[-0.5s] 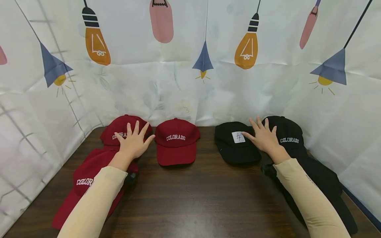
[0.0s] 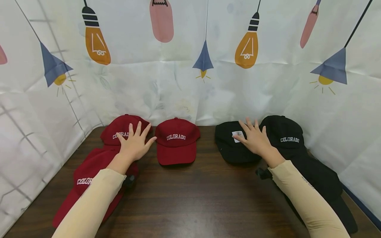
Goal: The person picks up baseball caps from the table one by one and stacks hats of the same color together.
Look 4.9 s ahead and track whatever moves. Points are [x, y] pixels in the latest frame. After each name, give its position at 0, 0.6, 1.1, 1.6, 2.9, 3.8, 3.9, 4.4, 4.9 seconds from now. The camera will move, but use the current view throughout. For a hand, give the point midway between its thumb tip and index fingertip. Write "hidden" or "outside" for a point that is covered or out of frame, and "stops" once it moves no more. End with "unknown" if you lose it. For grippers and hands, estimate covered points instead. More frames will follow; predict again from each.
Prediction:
left hand: [145, 132] [148, 137] [151, 141] [152, 144] [148, 147] [149, 150] [148, 149] stops

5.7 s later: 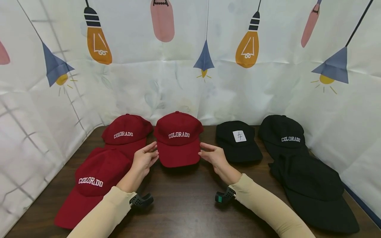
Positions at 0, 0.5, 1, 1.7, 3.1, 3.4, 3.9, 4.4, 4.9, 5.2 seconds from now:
red Colorado baseball cap: [179, 139] [181, 142] [180, 145] [178, 152] [180, 166] [180, 168] [178, 174] [176, 180] stops
left hand: [150, 149] [151, 149] [150, 151] [148, 153] [149, 168] [149, 171] [147, 176] [144, 180] stops
right hand: [194, 150] [196, 153] [196, 154] [194, 159] [198, 170] [198, 173] [197, 178] [196, 184] stops

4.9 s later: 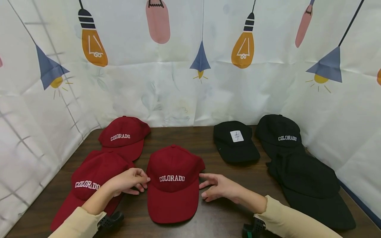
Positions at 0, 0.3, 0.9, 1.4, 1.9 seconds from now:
left hand: [141, 183] [140, 184] [140, 184] [137, 181] [123, 170]
right hand: [195, 187] [196, 185] [197, 184] [194, 183] [183, 184]

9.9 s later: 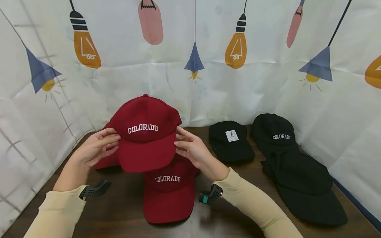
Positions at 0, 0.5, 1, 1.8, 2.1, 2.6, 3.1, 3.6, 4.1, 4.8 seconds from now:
red Colorado baseball cap: [146, 134] [155, 130] [159, 129] [167, 137] [168, 138] [170, 143] [173, 147] [170, 155] [169, 160] [168, 168]
left hand: [108, 136] [119, 130] [125, 130] [134, 140] [136, 141] [138, 145] [139, 150] [137, 154] [137, 160] [136, 167]
right hand: [170, 134] [177, 133] [181, 135] [187, 143] [189, 145] [192, 150] [194, 155] [191, 163] [190, 166] [188, 174]

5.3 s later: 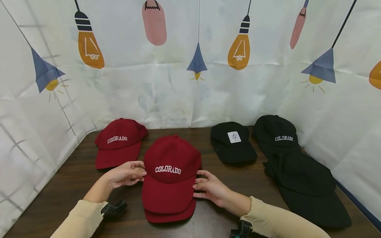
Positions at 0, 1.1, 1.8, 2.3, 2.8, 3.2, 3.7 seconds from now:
red Colorado baseball cap: [170, 175] [170, 181] [168, 183] stops
left hand: [138, 173] [136, 181] [135, 183] [135, 185] [133, 182] [131, 169] [118, 149]
right hand: [188, 180] [188, 183] [187, 184] [186, 185] [191, 183] [189, 179] [155, 183]

